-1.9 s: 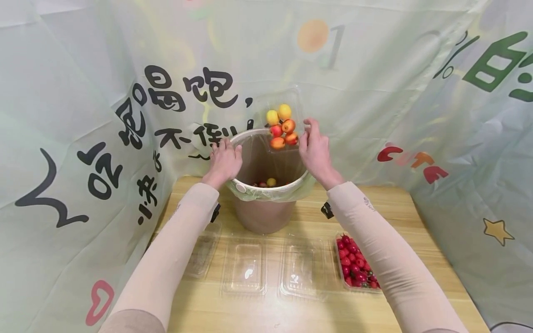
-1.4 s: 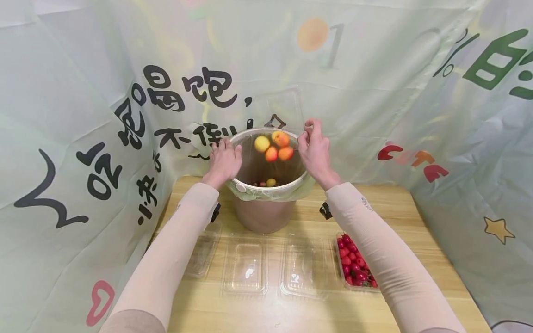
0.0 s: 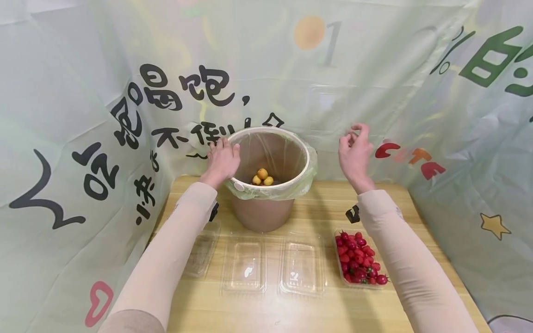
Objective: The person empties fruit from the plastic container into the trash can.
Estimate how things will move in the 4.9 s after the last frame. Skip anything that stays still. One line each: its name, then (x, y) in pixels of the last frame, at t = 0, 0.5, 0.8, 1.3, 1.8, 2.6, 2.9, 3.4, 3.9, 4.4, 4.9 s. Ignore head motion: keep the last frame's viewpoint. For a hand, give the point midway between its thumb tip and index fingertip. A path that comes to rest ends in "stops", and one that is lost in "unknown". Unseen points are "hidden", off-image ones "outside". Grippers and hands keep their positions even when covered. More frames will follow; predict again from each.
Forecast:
clear plastic container: (323, 118) (337, 127) (338, 140) (331, 166) (330, 181) (322, 201) stops
right hand: (355, 131) (363, 142) (363, 151) (358, 174) (351, 188) (349, 202) (349, 203) (352, 202) (371, 214) (381, 239) (380, 247)

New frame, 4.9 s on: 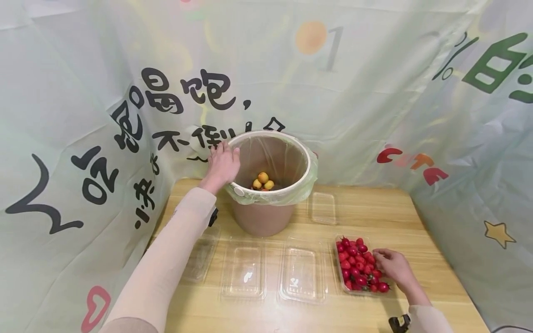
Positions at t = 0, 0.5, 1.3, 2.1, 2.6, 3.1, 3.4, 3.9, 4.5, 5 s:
clear plastic container: (361, 266) (360, 267) (360, 266) (360, 266) (364, 258) (367, 241) (364, 227) (360, 207) (355, 187) (347, 172)
bunch of small red fruit: (361, 266) (360, 266) (360, 267) (360, 266) (365, 258) (368, 240) (365, 226) (360, 205) (355, 186) (347, 171)
right hand: (381, 253) (380, 254) (377, 255) (379, 255) (386, 250) (390, 233) (388, 220) (381, 199) (375, 180) (368, 161)

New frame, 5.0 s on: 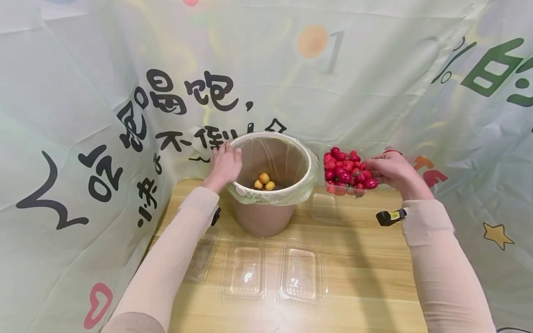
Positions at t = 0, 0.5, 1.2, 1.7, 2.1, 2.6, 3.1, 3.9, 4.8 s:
clear plastic container: (347, 173) (332, 160) (299, 148) (285, 148) (280, 146) (277, 145) (278, 144) (278, 142) (277, 139)
bunch of small red fruit: (347, 171) (332, 158) (300, 146) (286, 146) (282, 145) (277, 146) stops
right hand: (368, 162) (352, 152) (321, 142) (309, 138) (305, 135) (302, 133) (302, 131) (302, 128) (302, 126)

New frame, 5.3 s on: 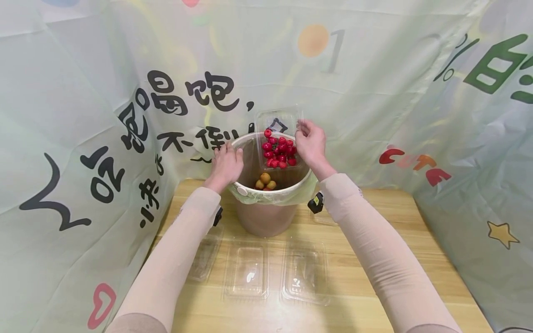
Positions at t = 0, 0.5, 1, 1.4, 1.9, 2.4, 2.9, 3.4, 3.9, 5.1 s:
clear plastic container: (278, 138) (278, 136) (277, 134) (276, 134) (274, 133) (275, 131) (274, 131) (276, 130) (284, 130) (321, 126)
bunch of small red fruit: (279, 150) (280, 150) (279, 147) (280, 148) (278, 146) (271, 175) hidden hidden hidden hidden
right hand: (303, 125) (304, 123) (302, 120) (302, 120) (299, 119) (301, 116) (301, 115) (303, 115) (312, 114) (350, 117)

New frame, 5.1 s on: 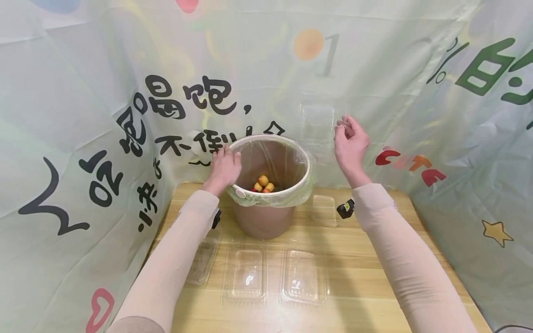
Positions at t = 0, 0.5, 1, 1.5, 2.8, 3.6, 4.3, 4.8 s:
clear plastic container: (317, 128) (326, 132) (334, 141) (337, 157) (357, 203) (360, 236) (362, 258) (360, 267)
right hand: (346, 119) (353, 129) (361, 137) (365, 148) (380, 200) (382, 228) (385, 247) (385, 254)

